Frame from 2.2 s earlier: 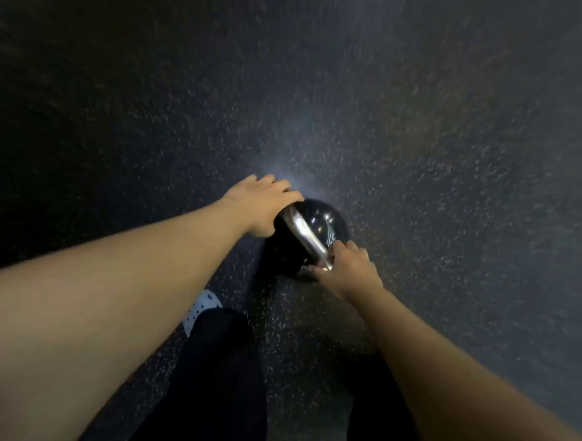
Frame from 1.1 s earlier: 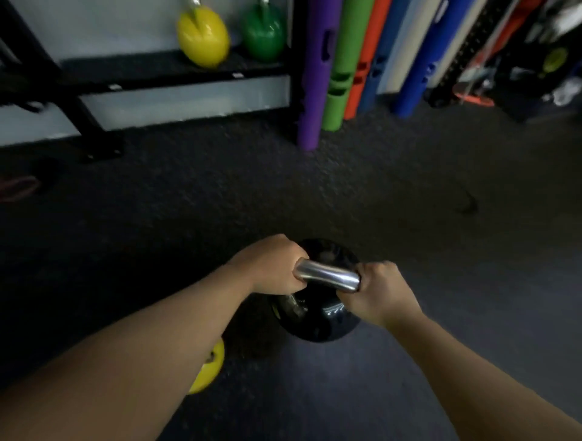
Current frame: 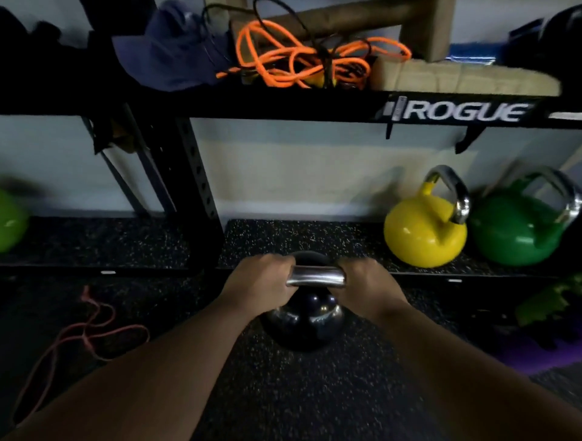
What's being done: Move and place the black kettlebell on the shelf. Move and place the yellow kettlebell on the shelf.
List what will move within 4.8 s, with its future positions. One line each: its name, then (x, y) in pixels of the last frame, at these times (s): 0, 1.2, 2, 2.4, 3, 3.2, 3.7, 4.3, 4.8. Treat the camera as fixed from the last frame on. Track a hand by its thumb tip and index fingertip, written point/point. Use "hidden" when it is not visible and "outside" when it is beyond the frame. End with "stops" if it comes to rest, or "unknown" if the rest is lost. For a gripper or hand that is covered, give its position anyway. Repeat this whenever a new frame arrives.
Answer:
black kettlebell: (305, 305) (294, 221) stops
left hand: (293, 281)/(292, 277) (281, 188)/(274, 171) (297, 405)/(303, 395) outside outside outside outside outside outside
right hand: (332, 284)/(330, 275) (304, 186)/(314, 169) (397, 414)/(385, 378) outside outside outside outside outside outside

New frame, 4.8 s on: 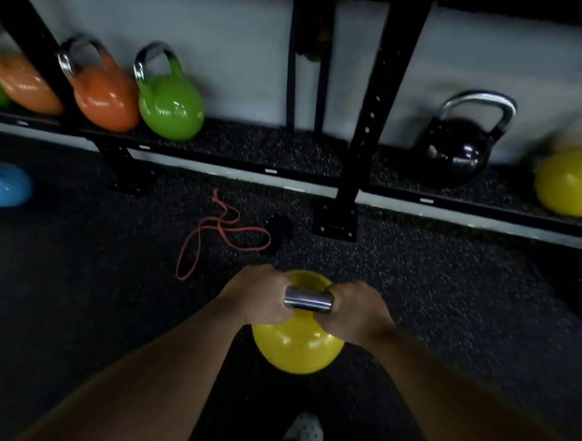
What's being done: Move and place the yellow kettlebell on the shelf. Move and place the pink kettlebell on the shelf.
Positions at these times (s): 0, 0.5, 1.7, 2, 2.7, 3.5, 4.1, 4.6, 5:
yellow kettlebell: (299, 323) (284, 203) (304, 129) (303, 129) (294, 117) hidden hidden hidden hidden
left hand: (288, 310)/(281, 302) (270, 165)/(264, 164) (296, 81)/(296, 76) (295, 79)/(293, 75) (265, 95)/(263, 71) outside unknown
right hand: (318, 312)/(330, 310) (294, 171)/(305, 173) (315, 87)/(317, 82) (313, 83)/(316, 79) (296, 78)/(296, 62) outside unknown

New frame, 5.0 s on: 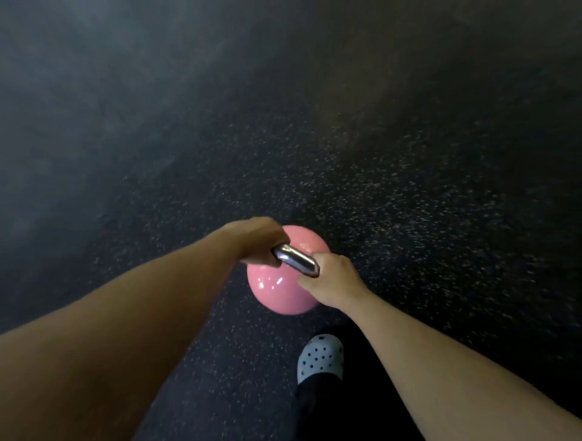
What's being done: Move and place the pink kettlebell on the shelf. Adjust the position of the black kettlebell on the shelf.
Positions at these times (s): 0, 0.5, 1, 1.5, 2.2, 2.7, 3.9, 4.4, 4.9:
pink kettlebell: (288, 270) (573, 357) outside hidden hidden hidden hidden hidden hidden
left hand: (273, 259)/(277, 257) outside unknown
right hand: (300, 277)/(308, 274) outside unknown

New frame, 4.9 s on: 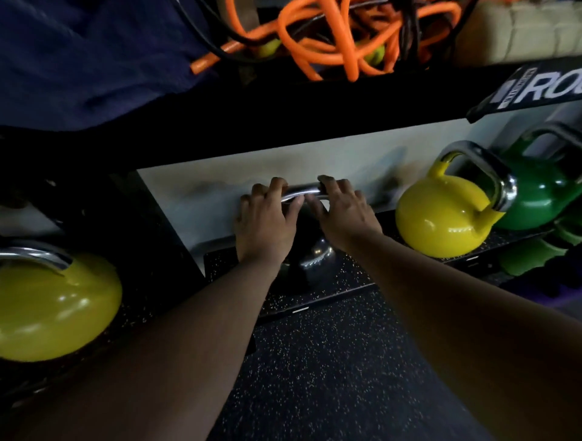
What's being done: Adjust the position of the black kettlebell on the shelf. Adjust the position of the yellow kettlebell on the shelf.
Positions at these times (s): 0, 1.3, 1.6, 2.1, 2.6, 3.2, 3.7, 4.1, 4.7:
black kettlebell: (305, 250) (288, 247) (288, 248) (289, 248) stops
left hand: (299, 196)/(283, 188) (284, 172)/(286, 183) (281, 173)/(283, 171) (280, 177)/(282, 172) (286, 207)/(277, 198) (111, 317)/(114, 311) outside outside outside
right hand: (308, 198)/(321, 180) (321, 205)/(311, 189) (318, 209)/(310, 192) (315, 209)/(308, 193) (316, 211)/(315, 194) (160, 295)/(172, 290) outside outside/(7, 221) outside/(10, 263)

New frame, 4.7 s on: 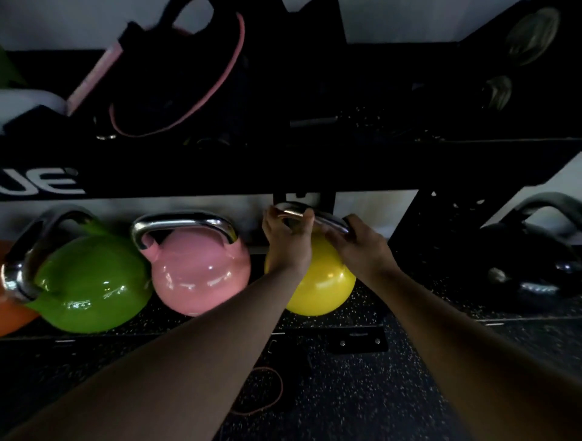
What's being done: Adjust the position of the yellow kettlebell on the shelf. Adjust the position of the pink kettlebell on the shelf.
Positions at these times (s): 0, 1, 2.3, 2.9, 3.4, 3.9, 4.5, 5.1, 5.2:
yellow kettlebell: (314, 270) (310, 273) (300, 263) stops
pink kettlebell: (199, 267) (199, 267) (199, 267) (209, 269) stops
left hand: (311, 213)/(278, 205) (302, 201)/(297, 192) (152, 235)/(117, 246) (162, 217)/(149, 217) (165, 208)/(166, 200) (166, 199)/(182, 196) stops
right hand: (326, 226)/(336, 228) (320, 236)/(323, 217) (182, 232)/(205, 214) (177, 230)/(194, 225) (200, 224)/(183, 221) (177, 236)/(185, 215) (179, 234)/(184, 214) stops

